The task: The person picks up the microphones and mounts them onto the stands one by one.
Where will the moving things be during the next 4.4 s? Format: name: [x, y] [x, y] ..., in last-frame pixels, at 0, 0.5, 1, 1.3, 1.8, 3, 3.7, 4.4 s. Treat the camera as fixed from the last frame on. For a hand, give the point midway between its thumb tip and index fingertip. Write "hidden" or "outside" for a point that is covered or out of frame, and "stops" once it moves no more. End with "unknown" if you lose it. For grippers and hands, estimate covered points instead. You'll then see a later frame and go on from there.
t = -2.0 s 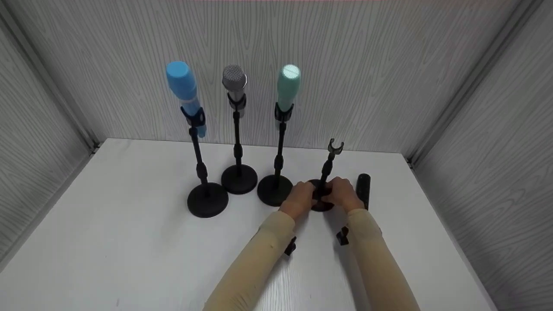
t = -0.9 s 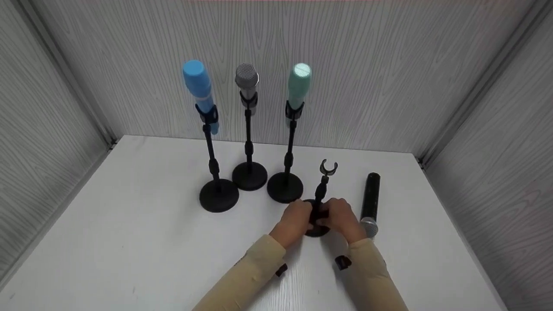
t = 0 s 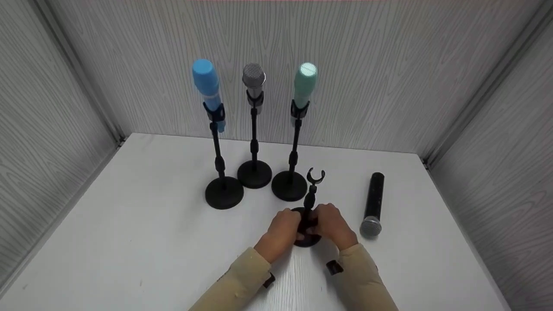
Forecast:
right hand: [305, 225] [305, 225] [304, 223] [303, 226] [299, 225] [294, 202] stops

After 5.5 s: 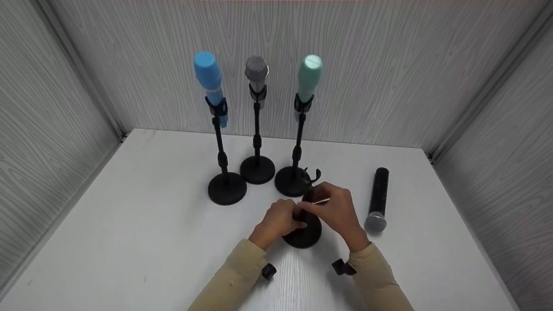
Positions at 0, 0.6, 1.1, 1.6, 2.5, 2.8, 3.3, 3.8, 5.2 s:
black microphone with silver mesh head: [378, 200] [378, 200] [378, 200] [378, 200] [378, 200] [378, 201] [378, 201] [374, 201] [325, 152]
right hand: [300, 196] [300, 196] [298, 197] [311, 193] [371, 188] [379, 190] [375, 196] [370, 196] [313, 155]

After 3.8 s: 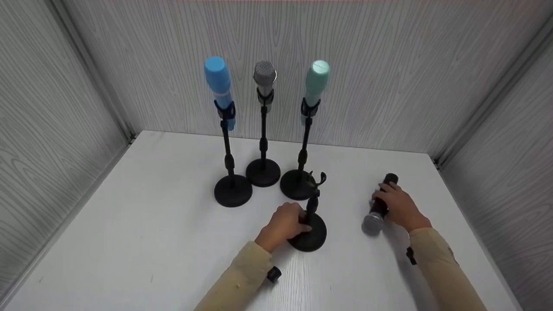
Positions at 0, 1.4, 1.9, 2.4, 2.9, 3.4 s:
black microphone with silver mesh head: [379, 206] [331, 156] [322, 160] [317, 162] stops
right hand: [375, 200] [319, 158] [311, 160] [306, 164] [303, 174] [304, 171]

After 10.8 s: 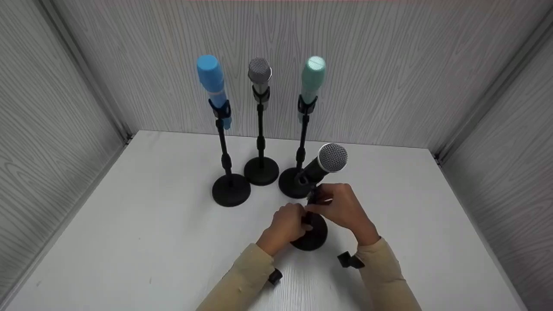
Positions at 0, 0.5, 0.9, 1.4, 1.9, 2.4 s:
black microphone with silver mesh head: [322, 167] [322, 167] [324, 161] [328, 151] [332, 136] [332, 132]
right hand: [305, 200] [309, 194] [310, 191] [310, 183] [314, 173] [314, 170]

